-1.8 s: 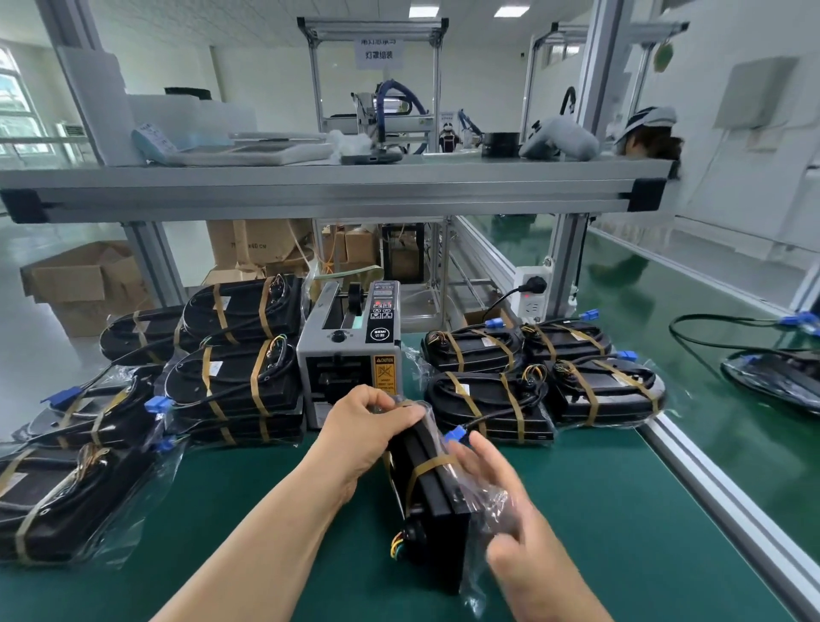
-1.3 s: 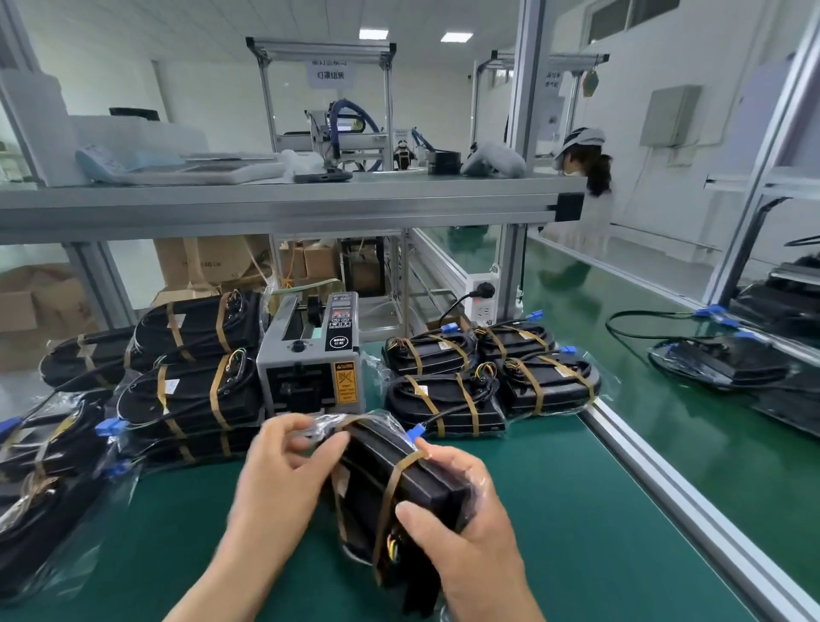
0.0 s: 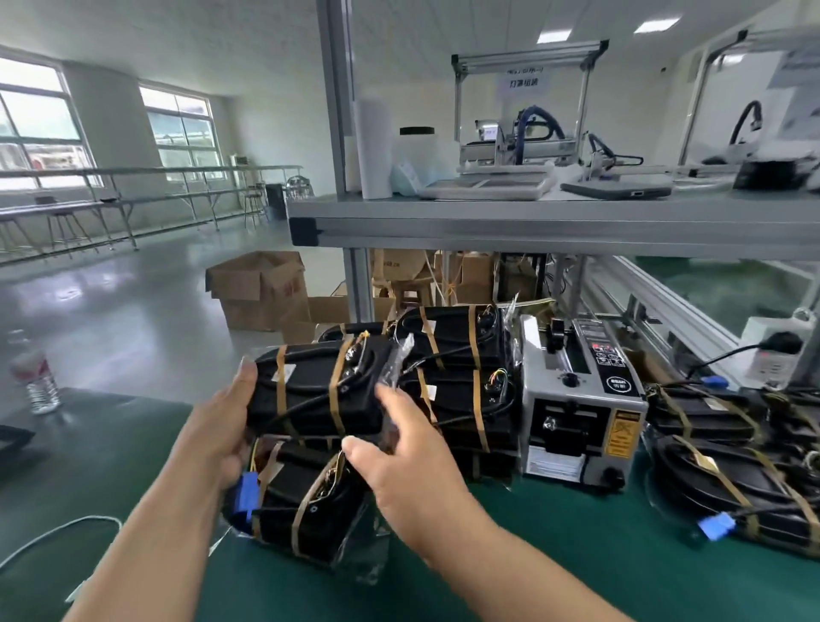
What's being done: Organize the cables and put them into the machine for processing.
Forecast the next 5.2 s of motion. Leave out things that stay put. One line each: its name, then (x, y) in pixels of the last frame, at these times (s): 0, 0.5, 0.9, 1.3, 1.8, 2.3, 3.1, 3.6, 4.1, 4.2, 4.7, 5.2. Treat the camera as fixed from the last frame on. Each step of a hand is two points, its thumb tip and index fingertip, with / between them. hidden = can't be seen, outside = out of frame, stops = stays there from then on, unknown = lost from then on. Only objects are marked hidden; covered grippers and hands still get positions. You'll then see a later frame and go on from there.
black bagged unit with banded cable: (320, 387) (339, 361) (340, 374) (342, 374) (395, 394) stops
black bagged unit with banded cable: (741, 494) (741, 494) (741, 494) (741, 494) (741, 494) (720, 487) (695, 473) hidden hidden hidden hidden hidden
left hand: (252, 358)/(274, 388) (302, 359)/(305, 374) (305, 354)/(304, 374) (298, 358)/(269, 370) (541, 375)/(531, 353) (789, 458)/(723, 414) (778, 530)/(716, 448) unknown
right hand: (344, 429)/(376, 368) (341, 385)/(363, 352) (349, 404)/(367, 367) (365, 411)/(377, 376) (558, 436)/(547, 408) outside outside unknown

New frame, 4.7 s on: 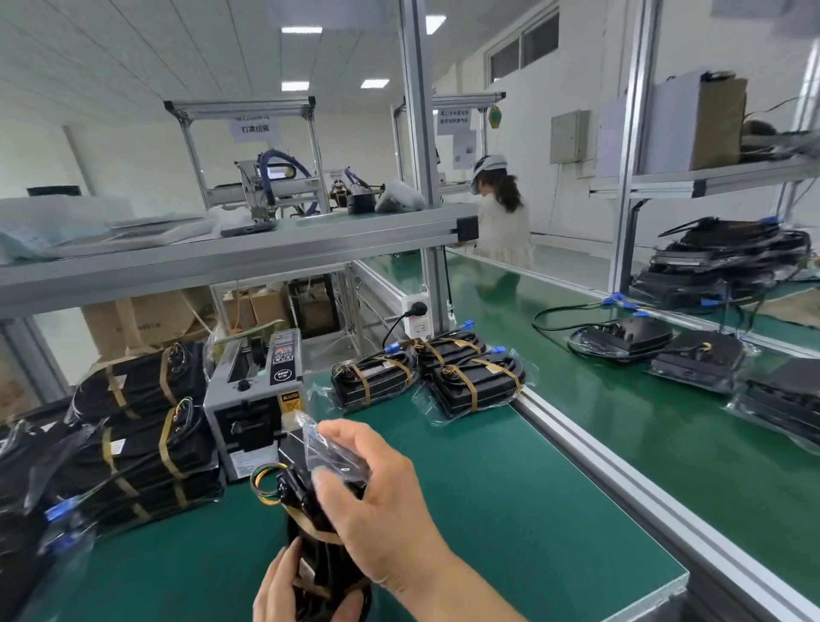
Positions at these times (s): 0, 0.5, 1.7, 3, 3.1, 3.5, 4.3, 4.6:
black bagged unit with banded cable: hidden hidden (339, 515) (356, 510) (356, 504) (318, 489) (359, 518) (362, 524)

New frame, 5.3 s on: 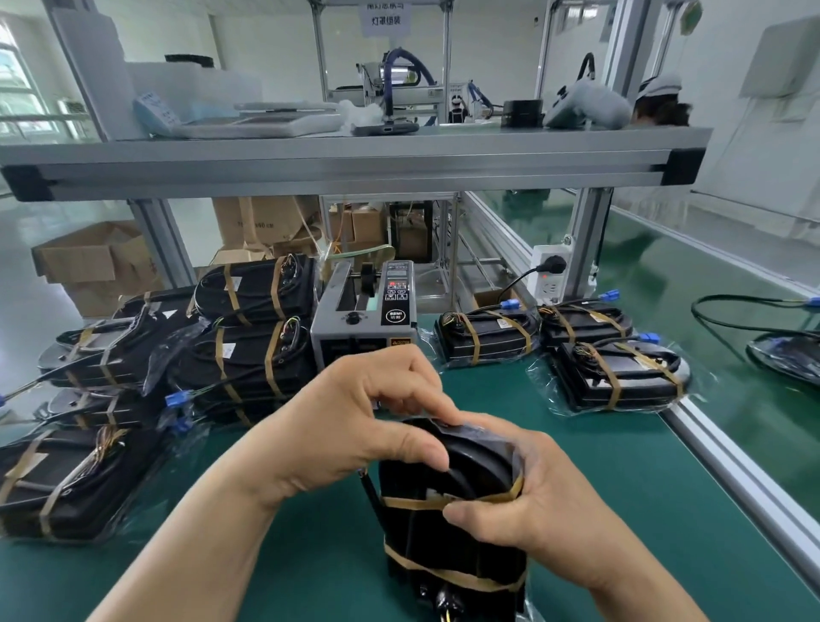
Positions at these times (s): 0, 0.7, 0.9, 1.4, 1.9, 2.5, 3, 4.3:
black bagged unit with banded cable: (452, 519) (444, 493) (462, 472) (463, 456) (460, 461) (451, 466) (454, 468) (455, 475)
left hand: (449, 460)/(458, 420) (450, 377)/(445, 381) (371, 315)/(383, 326) (350, 365)/(355, 373) (356, 356)/(351, 361) (439, 394)/(426, 405) (448, 389)/(438, 404) (445, 398)/(435, 410)
right hand: (447, 510)/(421, 426) (438, 501)/(421, 416) (440, 481)/(449, 405) (437, 445)/(470, 381) (430, 461)/(456, 395) (423, 475)/(441, 398) stops

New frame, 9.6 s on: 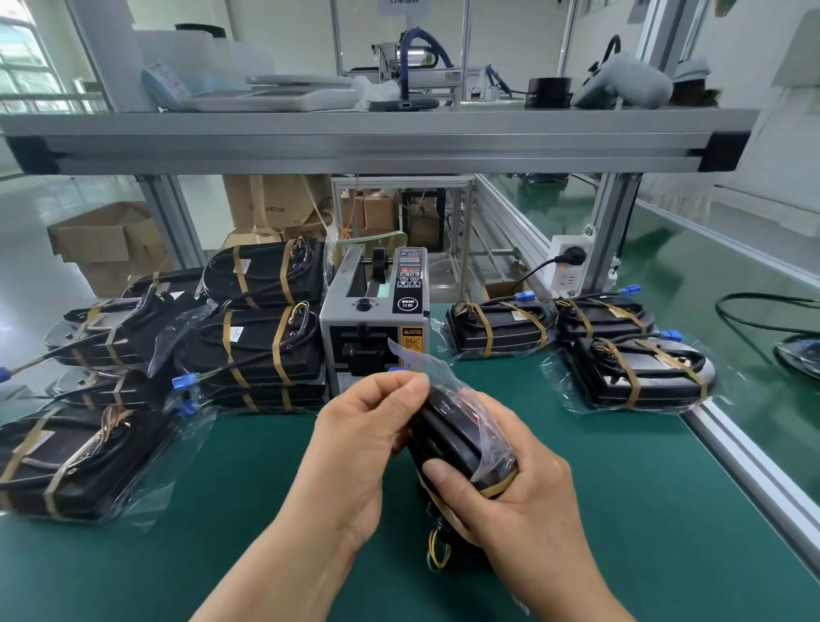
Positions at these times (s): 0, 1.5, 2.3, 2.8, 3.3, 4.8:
black bagged unit with banded cable: (461, 464) (463, 475) (435, 454) (432, 454) (441, 461) (442, 465)
left hand: (431, 386)/(435, 385) (469, 474)/(474, 464) (358, 355)/(366, 366) (358, 344)/(354, 348) (456, 441)/(453, 453) (463, 444)/(433, 433)
right hand: (427, 482)/(450, 395) (495, 431)/(459, 429) (504, 432)/(468, 430) (501, 438)/(464, 433) (496, 438)/(459, 437) (495, 441)/(457, 435)

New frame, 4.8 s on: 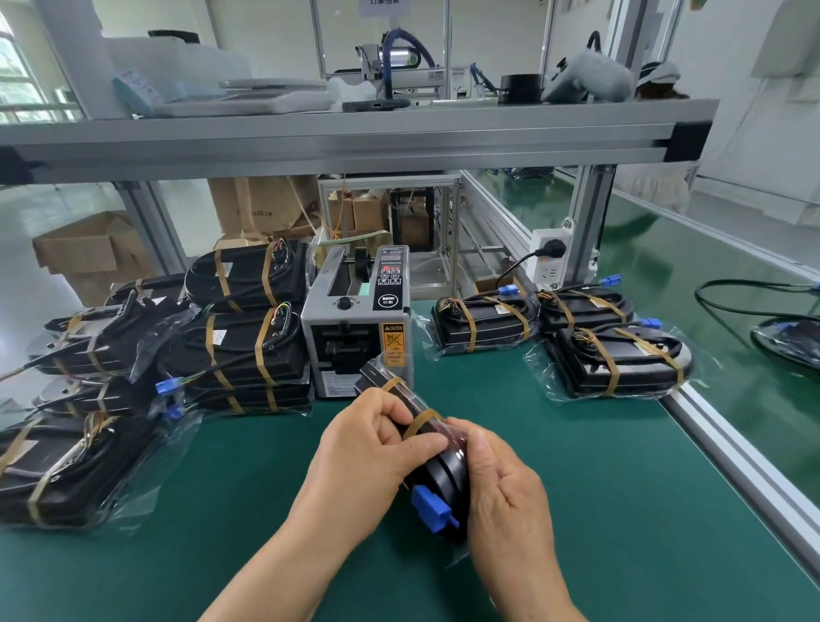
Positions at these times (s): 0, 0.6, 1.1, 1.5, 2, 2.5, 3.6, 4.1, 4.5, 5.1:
black bagged unit with banded cable: (420, 455) (432, 457) (431, 460) (427, 457) (426, 459) (428, 459) (429, 464) (429, 464) (427, 467) (458, 475)
left hand: (441, 435)/(411, 425) (428, 448)/(423, 448) (344, 347)/(347, 358) (341, 343)/(337, 349) (345, 343)/(346, 354) (358, 347)/(351, 358) (391, 371)/(387, 384) (388, 361)/(388, 380) (388, 381)/(389, 376) (381, 390)/(411, 380)
right hand: (472, 430)/(434, 426) (389, 396)/(395, 382) (409, 406)/(415, 425) (405, 405)/(407, 423) (403, 404)/(402, 422) (401, 404)/(399, 417) (399, 404)/(401, 418) (397, 403)/(400, 418) (395, 402)/(400, 418) (380, 429)/(413, 424)

